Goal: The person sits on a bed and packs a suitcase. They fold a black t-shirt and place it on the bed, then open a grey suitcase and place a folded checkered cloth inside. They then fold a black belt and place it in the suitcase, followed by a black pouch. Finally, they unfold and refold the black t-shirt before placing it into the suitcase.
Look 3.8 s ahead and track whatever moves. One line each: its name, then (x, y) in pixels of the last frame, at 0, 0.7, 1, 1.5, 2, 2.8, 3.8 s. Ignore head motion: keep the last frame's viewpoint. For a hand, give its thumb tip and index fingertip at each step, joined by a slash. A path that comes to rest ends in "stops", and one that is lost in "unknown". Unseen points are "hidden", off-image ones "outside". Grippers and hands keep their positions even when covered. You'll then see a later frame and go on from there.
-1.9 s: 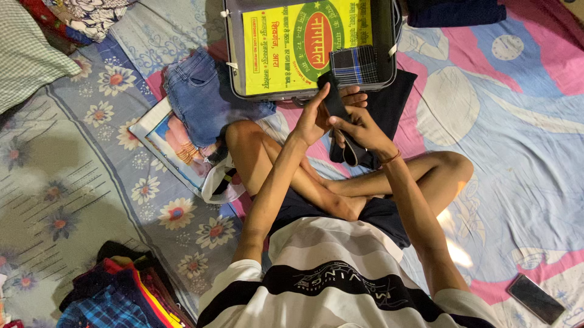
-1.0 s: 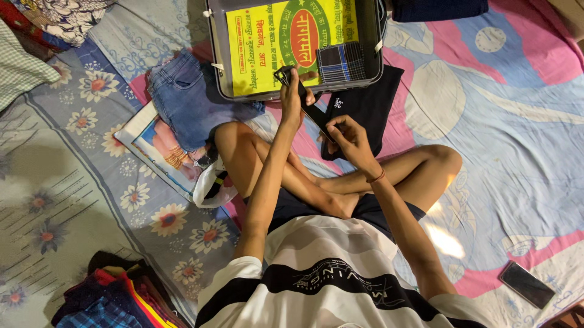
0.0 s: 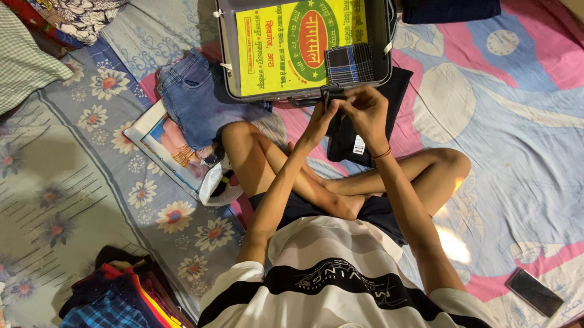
black leather belt: (329, 100) (343, 116) (347, 105) (352, 65) (352, 37) outside (342, 0)
left hand: (335, 101)/(346, 107) (343, 134)/(342, 127) (341, 120)/(341, 103) (344, 73)/(345, 61) (338, 40)/(343, 34) (334, 4)/outside (330, 23)/outside
right hand: (336, 99)/(347, 92) (353, 126)/(351, 102) (362, 112)/(365, 93) (368, 73)/(363, 56) (363, 41)/(362, 29) outside (345, 22)/outside

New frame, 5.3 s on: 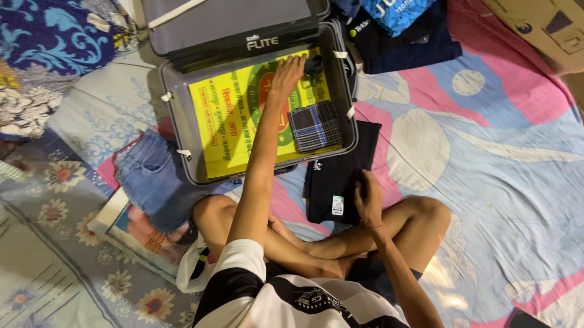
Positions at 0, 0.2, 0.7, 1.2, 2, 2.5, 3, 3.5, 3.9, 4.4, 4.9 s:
black leather belt: (312, 67) (303, 86) (253, 137) (236, 148) (240, 157) (237, 159) (235, 160) (218, 161) (221, 165) (221, 159) (218, 161)
left hand: (293, 70)/(302, 54) (288, 84)/(297, 75) (241, 138)/(245, 129) (230, 149)/(229, 141) (230, 153)/(232, 147) (226, 152)/(230, 150) (235, 161)/(232, 164) (236, 164)/(230, 164) (235, 166)/(232, 164) (235, 159)/(230, 162) (236, 160)/(231, 165)
right hand: (357, 182)/(363, 169) (340, 152)/(345, 139) (256, 139)/(254, 130) (236, 159)/(235, 142) (248, 158)/(244, 152) (240, 158)/(242, 155) (242, 165)/(238, 155) (228, 155)/(234, 143) (224, 159)/(233, 142) (368, 76)/(372, 67) (348, 74)/(357, 65)

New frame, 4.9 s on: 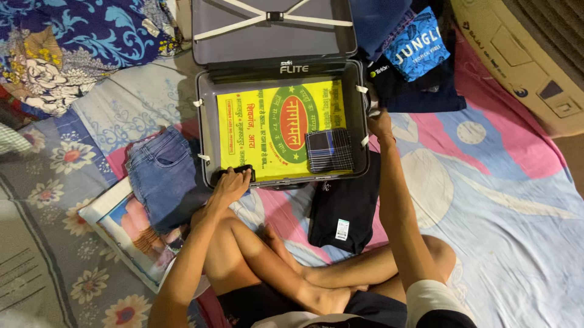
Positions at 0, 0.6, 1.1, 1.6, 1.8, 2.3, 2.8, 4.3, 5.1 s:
black leather belt: (232, 172) (231, 180) (229, 203) (221, 220) (222, 218) (222, 180) (196, 225) stops
grey and black striped belt: (373, 106) (351, 89) (289, 188) (300, 225) (303, 217) (298, 168) (306, 176) (203, 222) (265, 220)
left hand: (249, 174)/(242, 178) (254, 170)/(247, 180) (258, 174)/(249, 183) (251, 173)/(248, 181) (253, 172)/(248, 178) (260, 165)/(248, 153) (272, 182)/(263, 157) (140, 162)/(147, 161) (245, 165)/(239, 143)
right hand: (364, 109)/(372, 102) (353, 73)/(345, 84) (249, 213)/(256, 206) (276, 242)/(278, 233) (280, 233)/(282, 222) (266, 173)/(269, 172) (281, 183)/(279, 184) (300, 230)/(310, 206) (341, 227)/(315, 221)

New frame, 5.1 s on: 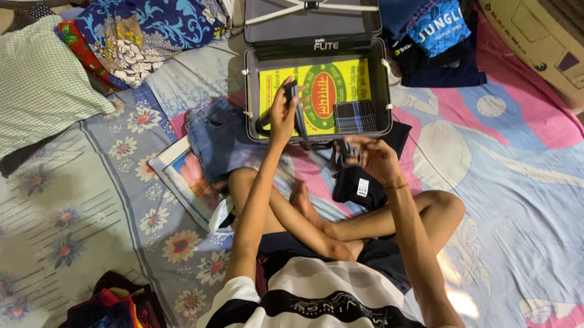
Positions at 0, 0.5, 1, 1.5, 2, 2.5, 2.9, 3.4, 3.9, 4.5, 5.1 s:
grey and black striped belt: (308, 141) (334, 113) (335, 109) (327, 103) (305, 97) (298, 102) (299, 107) (358, 140) (360, 129) (343, 113) (317, 100)
left hand: (295, 99)/(291, 81) (327, 97)/(334, 81) (328, 105)/(341, 89) (320, 86)/(329, 76) (273, 59)/(275, 47) (259, 57)/(258, 45) (257, 56)/(254, 46) (342, 129)/(361, 122) (357, 124)/(364, 111) (330, 106)/(346, 93) (294, 72)/(306, 72)
right hand: (370, 144)/(350, 139) (350, 98)/(343, 105) (346, 96)/(343, 101) (334, 113)/(341, 104) (336, 147)/(340, 156) (342, 170)/(343, 159) (352, 163)/(347, 161) (365, 111)/(355, 141) (360, 96)/(375, 106) (348, 113)/(343, 123) (335, 128)/(334, 135)

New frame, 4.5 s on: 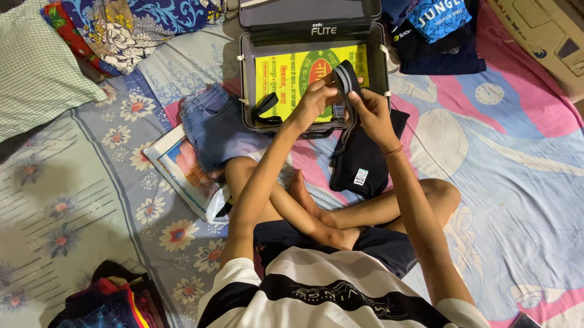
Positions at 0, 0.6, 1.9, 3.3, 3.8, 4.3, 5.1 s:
grey and black striped belt: (348, 96) (321, 82) (311, 104) (340, 105) (340, 109) (341, 108) (331, 114)
left hand: (335, 88)/(352, 75) (297, 53)/(309, 54) (251, 62)/(255, 62) (337, 103)/(340, 89) (342, 113)/(344, 92) (335, 93)/(333, 84) (312, 85)/(323, 87)
right hand: (353, 96)/(348, 106) (339, 112)/(338, 119) (362, 143)/(361, 128) (355, 93)/(345, 97) (364, 106)/(346, 98) (331, 125)/(352, 102) (339, 125)/(338, 132)

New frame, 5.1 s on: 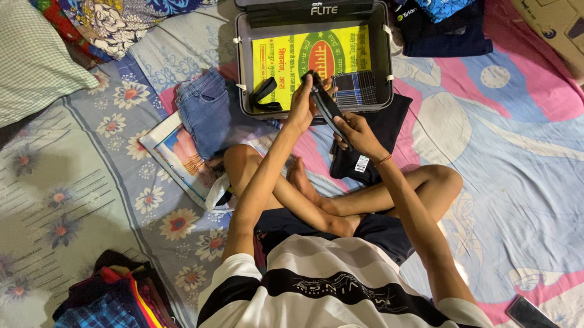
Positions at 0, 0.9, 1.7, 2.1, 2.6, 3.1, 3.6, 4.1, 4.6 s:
grey and black striped belt: (328, 108) (321, 103) (335, 102) (341, 105) (342, 112) (338, 113) (305, 106) (280, 76) (268, 64)
left hand: (307, 77)/(318, 79) (296, 75)/(301, 70) (339, 110)/(342, 102) (333, 116)/(333, 101) (339, 116)/(341, 103) (343, 120)/(342, 109) (308, 121)/(304, 100) (268, 79)/(273, 75) (265, 77)/(260, 65)
right hand: (336, 118)/(334, 126) (341, 121)/(349, 110) (342, 94)/(340, 95) (360, 83)/(358, 84) (343, 99)/(350, 99) (336, 97)/(344, 89) (311, 104)/(305, 91) (280, 80)/(275, 67) (277, 69)/(280, 67)

